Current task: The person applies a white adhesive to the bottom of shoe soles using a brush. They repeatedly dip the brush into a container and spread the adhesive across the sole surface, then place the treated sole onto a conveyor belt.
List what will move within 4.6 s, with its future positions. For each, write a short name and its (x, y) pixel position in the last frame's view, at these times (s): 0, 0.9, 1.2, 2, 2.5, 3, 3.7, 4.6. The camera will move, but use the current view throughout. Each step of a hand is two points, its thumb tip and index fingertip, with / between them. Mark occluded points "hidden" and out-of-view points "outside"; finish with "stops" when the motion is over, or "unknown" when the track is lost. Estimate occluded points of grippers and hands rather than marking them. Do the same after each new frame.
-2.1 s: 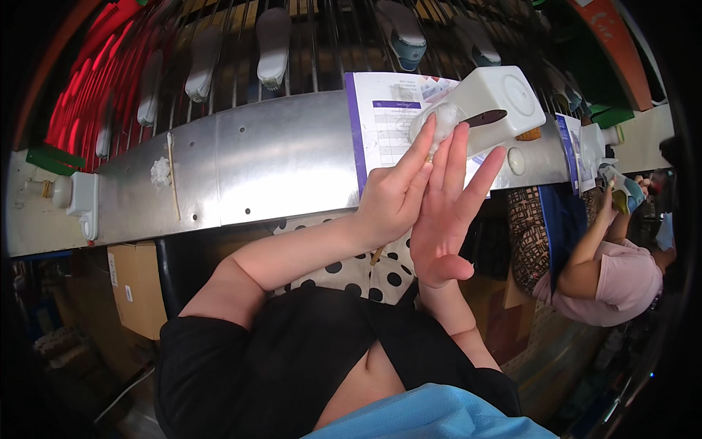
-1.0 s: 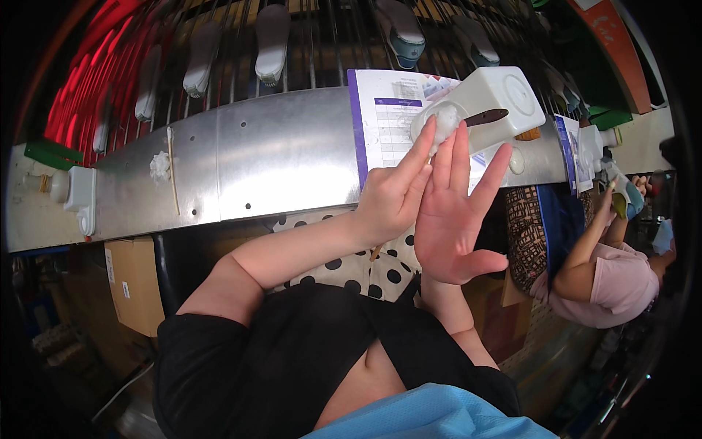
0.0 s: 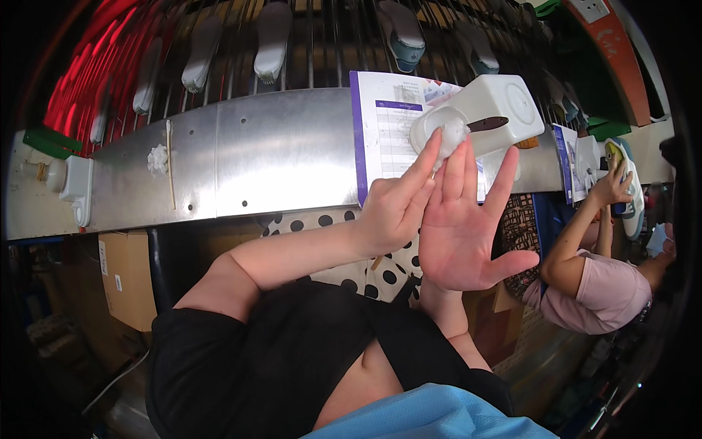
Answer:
wooden stick swab with large cotton tip: (440, 159) (451, 172) (441, 156) (450, 151) (447, 164) (438, 168) (438, 153) (448, 158)
left hand: (426, 183)/(430, 129) (429, 202)/(436, 151) (431, 176)/(435, 127) (439, 172)/(445, 118) (431, 187)/(438, 134) (425, 193)/(431, 148) (428, 178)/(429, 126) (429, 185)/(438, 138)
right hand: (543, 262)/(510, 152) (563, 244)/(534, 141) (536, 278)/(517, 149) (562, 239)/(522, 132) (561, 261)/(541, 144) (566, 234)/(536, 129) (487, 288)/(515, 147) (540, 261)/(526, 133)

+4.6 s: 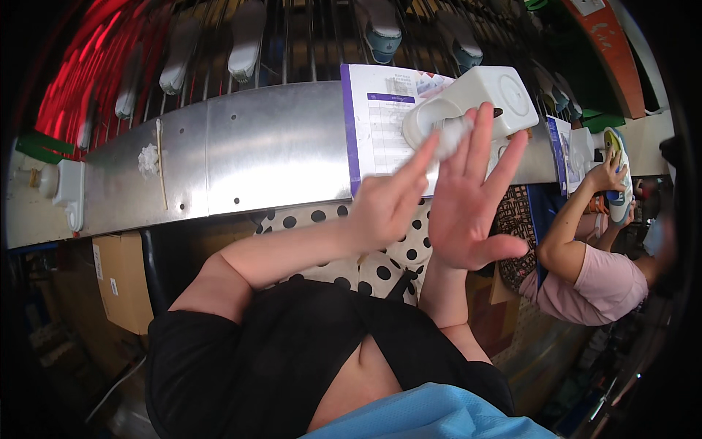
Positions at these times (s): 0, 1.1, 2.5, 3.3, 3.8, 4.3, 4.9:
wooden stick swab with large cotton tip: (438, 156) (451, 198) (408, 159) (471, 186) (487, 188) (479, 195) (467, 211)
left hand: (417, 183)/(427, 135) (428, 209)/(445, 163) (396, 176)/(401, 126) (434, 210)/(462, 169) (434, 210)/(476, 181) (430, 215)/(473, 186) (428, 225)/(465, 200)
right hand: (530, 267)/(520, 131) (536, 226)/(485, 124) (500, 162)/(448, 111) (531, 164)/(453, 98) (553, 179)/(482, 103) (551, 185)/(487, 109) (569, 191)/(520, 111)

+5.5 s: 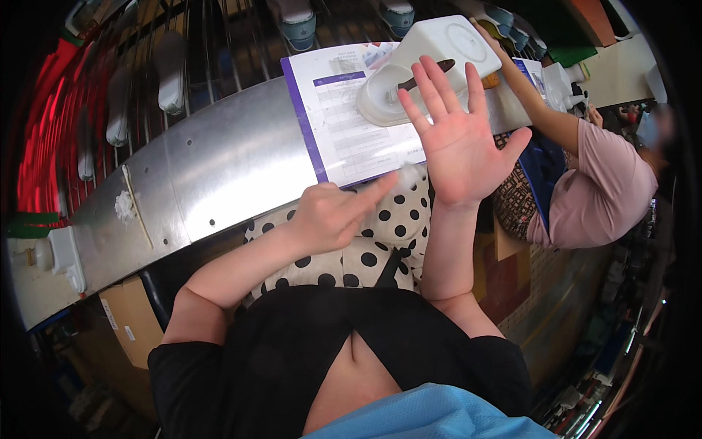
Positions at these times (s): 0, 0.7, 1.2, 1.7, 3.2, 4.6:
wooden stick swab with large cotton tip: (401, 182) (461, 177) (449, 208) (437, 179) (450, 170) (422, 160)
left hand: (364, 201)/(389, 168) (402, 195)/(446, 161) (396, 218)/(448, 198) (406, 196)/(430, 167) (409, 198)/(438, 156) (395, 190)/(416, 152)
right hand: (535, 130)/(466, 61) (561, 135)/(503, 45) (558, 121)/(509, 44) (534, 106)/(480, 35) (562, 136)/(500, 41) (475, 119)/(412, 80)

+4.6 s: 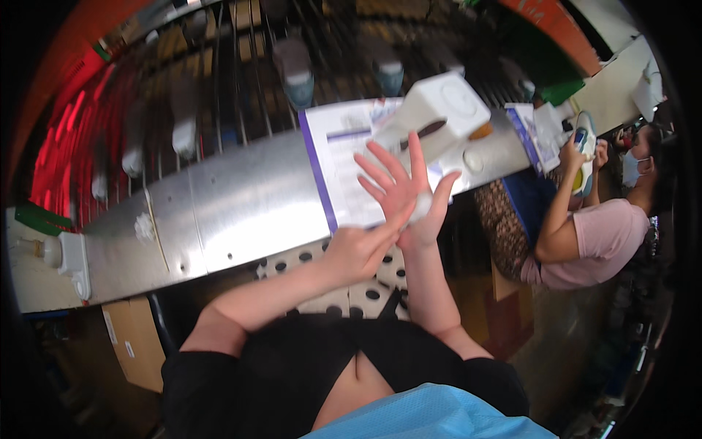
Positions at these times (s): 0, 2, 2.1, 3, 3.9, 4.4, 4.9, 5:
wooden stick swab with large cotton tip: (414, 213) (224, 194) stops
brown-handled glue brush: (424, 132) (424, 132) (425, 135) (441, 154) (442, 144) (401, 156) (405, 113) (419, 93)
cream rubber shoe sole: hidden (321, 124) (319, 131) (334, 168) (331, 169) (336, 155) (349, 156) (351, 158)
left hand: (390, 239)/(409, 206) (293, 105)/(342, 99) (291, 113)/(339, 107) (315, 150)/(348, 150) (310, 149)/(345, 149) (312, 137)/(351, 134) (318, 138)/(364, 142) (320, 140)/(367, 144)
right hand: (461, 174)/(407, 137) (440, 118)/(450, 107) (436, 124)/(445, 114) (441, 161)/(442, 152) (464, 147)/(458, 144) (404, 171)/(409, 157) (407, 117)/(412, 109) (419, 100)/(422, 92)

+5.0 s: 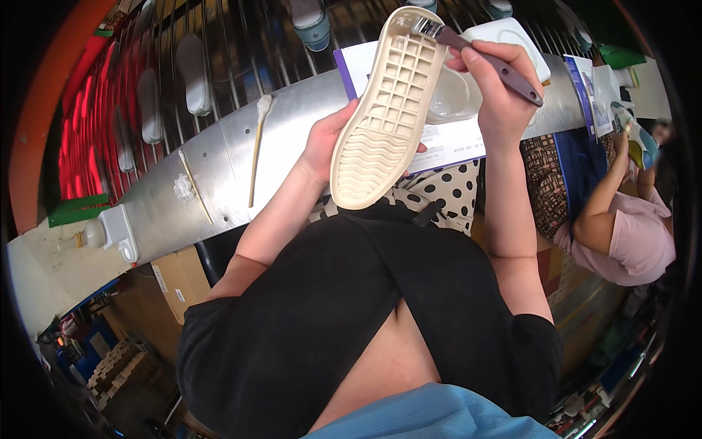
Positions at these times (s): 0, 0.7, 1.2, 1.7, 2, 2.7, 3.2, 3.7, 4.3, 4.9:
brown-handled glue brush: (466, 48) (426, 53) (389, 71) (362, 166) (369, 157) (340, 93) (393, 84) (436, 76) (448, 65) (490, 84)
cream rubber shoe sole: (387, 112) (355, 86) (352, 80) (333, 69) (331, 69) (353, 47) (342, 72) (334, 114) (309, 114) (309, 114)
left hand: (351, 92)/(405, 96) (318, 67)/(372, 55) (305, 62)/(364, 47) (270, 47)/(351, 29) (265, 38)/(352, 31) (292, 36)/(359, 35) (289, 39)/(353, 32) (316, 102)/(332, 86) (237, 30)/(239, 20) (256, 0)/outside
right hand: (466, 58)/(470, 49) (424, 74)/(418, 62) (389, 94)/(385, 84) (377, 169)/(371, 165) (388, 162)/(385, 159) (345, 154)/(333, 115) (397, 149)/(400, 90) (437, 117)/(449, 69) (444, 103)/(455, 61) (480, 119)/(494, 81)

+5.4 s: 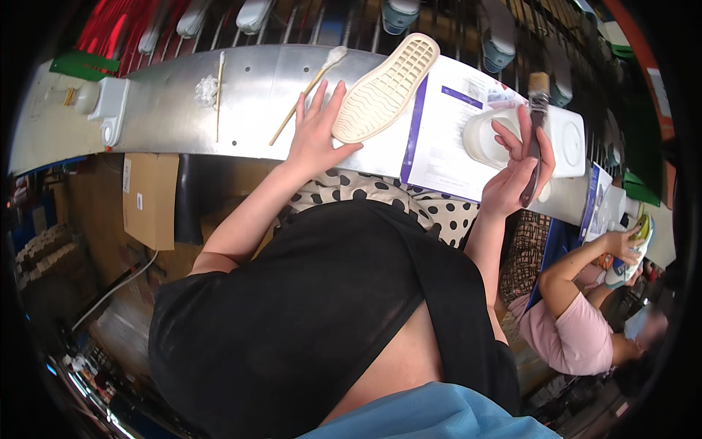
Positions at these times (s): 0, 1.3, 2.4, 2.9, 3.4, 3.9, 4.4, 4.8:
brown-handled glue brush: (535, 136) (504, 164) (543, 137) (511, 135) (488, 128) (540, 126) (476, 121) (417, 166)
cream rubber shoe sole: (386, 90) (415, 84) (444, 123) (444, 117) (432, 93) (437, 110) (433, 92) (414, 63)
left hand: (358, 147)/(342, 85) (395, 57)/(431, 81) (417, 91)/(453, 125) (421, 79)/(461, 118) (406, 56)/(448, 92) (414, 73)/(455, 109) (398, 56)/(446, 83) (390, 28)/(444, 49)
right hand: (533, 156)/(540, 128) (514, 186)/(509, 181) (537, 143)/(544, 143) (509, 144)/(515, 137) (489, 150)/(489, 143) (536, 139)/(539, 134) (471, 145)/(473, 136) (434, 181)/(431, 175)

